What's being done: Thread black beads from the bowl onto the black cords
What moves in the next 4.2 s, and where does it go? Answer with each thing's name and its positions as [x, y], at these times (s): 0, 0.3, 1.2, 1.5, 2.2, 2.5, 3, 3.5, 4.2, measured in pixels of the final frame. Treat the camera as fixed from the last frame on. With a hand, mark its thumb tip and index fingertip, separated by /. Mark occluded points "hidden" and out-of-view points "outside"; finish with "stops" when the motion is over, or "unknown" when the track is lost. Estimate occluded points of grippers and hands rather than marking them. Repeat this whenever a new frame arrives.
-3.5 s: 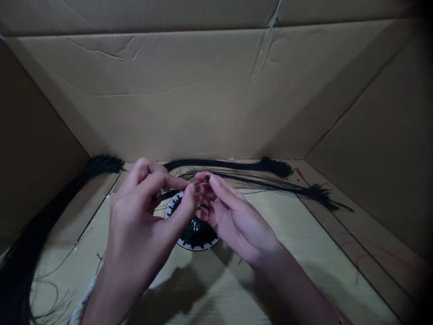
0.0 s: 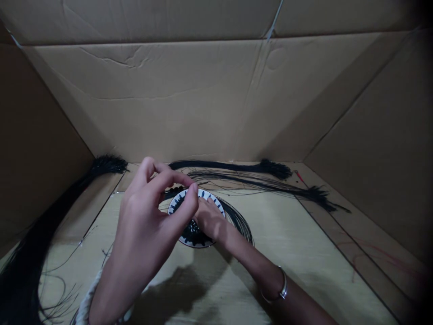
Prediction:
small black bead: hidden hidden [211, 182] [212, 182] [211, 182] [210, 182] [210, 184] [211, 184] [205, 188]
left hand: [190, 186]/[193, 186] [188, 186]/[193, 185] [192, 185]/[197, 184] [194, 185]/[198, 185] [193, 186]/[197, 184] [195, 187]/[198, 185] [195, 189]/[199, 188] [195, 189]/[200, 188] [197, 192]/[201, 190]

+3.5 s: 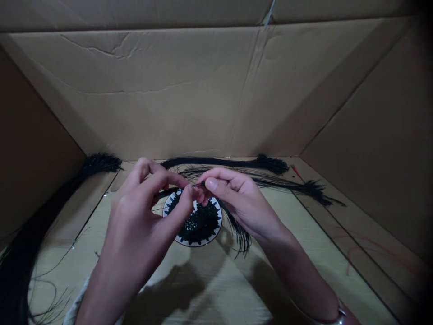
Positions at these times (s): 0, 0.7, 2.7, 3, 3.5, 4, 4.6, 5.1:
right hand: [202, 180]/[197, 183] [197, 184]/[195, 187] [185, 198]/[185, 203] [192, 186]/[193, 182] [203, 182]/[203, 178] [203, 180]/[203, 178] [203, 180]/[202, 178] [204, 187]/[206, 182]

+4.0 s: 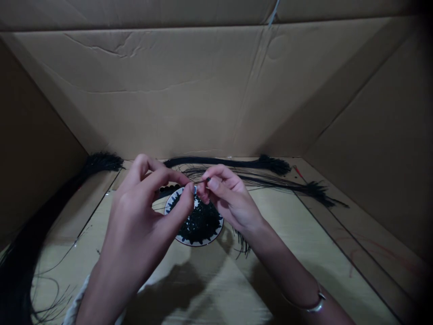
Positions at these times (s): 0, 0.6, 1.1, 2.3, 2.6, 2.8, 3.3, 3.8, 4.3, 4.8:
small black bead: [208, 180] [207, 180] [209, 184] [209, 187] [210, 187] [209, 188] [204, 188] [200, 188] hidden hidden
left hand: [187, 187]/[192, 184] [188, 186]/[193, 184] [193, 187]/[198, 186] [192, 189]/[197, 189] [194, 190]/[197, 188] [192, 190]/[195, 189] [195, 192]/[199, 191] [195, 190]/[197, 187] [194, 191]/[198, 181] [195, 190]/[196, 188]
right hand: [206, 179]/[206, 178] [206, 180]/[206, 178] [207, 186]/[210, 182] [208, 190]/[209, 183] [208, 191]/[210, 184] [208, 192]/[209, 183] [203, 193]/[204, 186] [200, 187]/[201, 187] [203, 185]/[204, 189] [206, 182]/[207, 187]

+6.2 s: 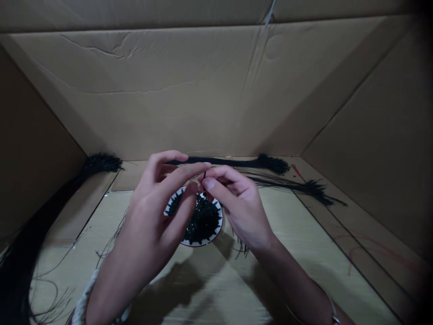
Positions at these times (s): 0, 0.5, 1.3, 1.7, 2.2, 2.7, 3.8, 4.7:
thin black cord: [204, 176] [205, 177] [203, 180] [201, 183] [197, 182] [196, 186] [195, 167] [192, 171]
left hand: [191, 187]/[211, 167] [191, 184]/[205, 167] [194, 190]/[207, 177] [194, 185]/[202, 181] [187, 175]/[195, 171] [193, 180]/[194, 188] [187, 187]/[199, 170] [189, 188]/[199, 169]
right hand: [203, 179]/[203, 178] [204, 178]/[205, 177] [202, 181]/[199, 183] [201, 184]/[198, 184] [200, 185]/[198, 185] [200, 188]/[197, 187] [199, 210]/[192, 165] [206, 209]/[188, 172]

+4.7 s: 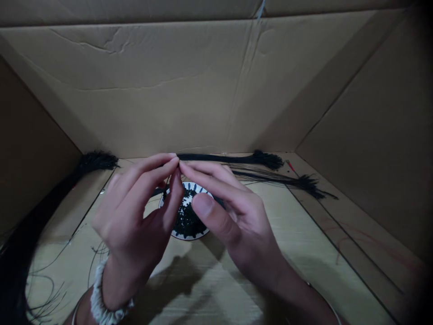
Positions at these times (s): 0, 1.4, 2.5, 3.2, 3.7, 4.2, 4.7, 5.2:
thin black cord: [179, 162] [184, 170] [210, 167] [206, 165] [204, 166] [203, 161] [191, 160] [187, 164]
left hand: [177, 180]/[186, 161] [182, 172]/[184, 163] [196, 185]/[200, 183] [190, 176]/[192, 180] [187, 176]/[190, 177] [173, 166]/[176, 167] [152, 160]/[151, 169] unknown
right hand: [190, 197]/[174, 163] [175, 194]/[167, 175] [227, 149]/[227, 151] [229, 145]/[216, 146] [211, 161]/[212, 161] [228, 148]/[227, 149] [228, 149]/[227, 148] [208, 169]/[207, 163]

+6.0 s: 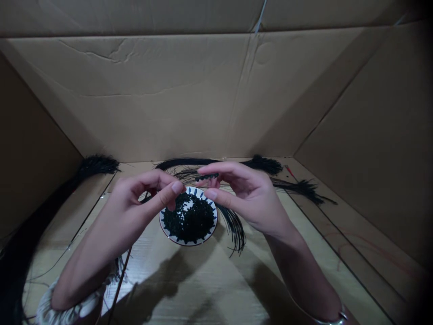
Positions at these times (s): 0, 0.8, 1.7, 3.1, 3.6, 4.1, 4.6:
thin black cord: [191, 182] [218, 170] [226, 183] [275, 164] [247, 178] hidden hidden
left hand: [185, 184]/[185, 197] [169, 180]/[165, 187] [140, 205]/[141, 204] [243, 162]/[240, 162] [200, 169]/[200, 166] [191, 174]/[187, 169] [198, 218]/[203, 200]
right hand: [203, 191]/[198, 172] [272, 152]/[271, 152] [298, 166]/[296, 167] [314, 167]/[308, 169] [296, 184]/[291, 183] [271, 187]/[265, 190] [215, 199]/[217, 198]

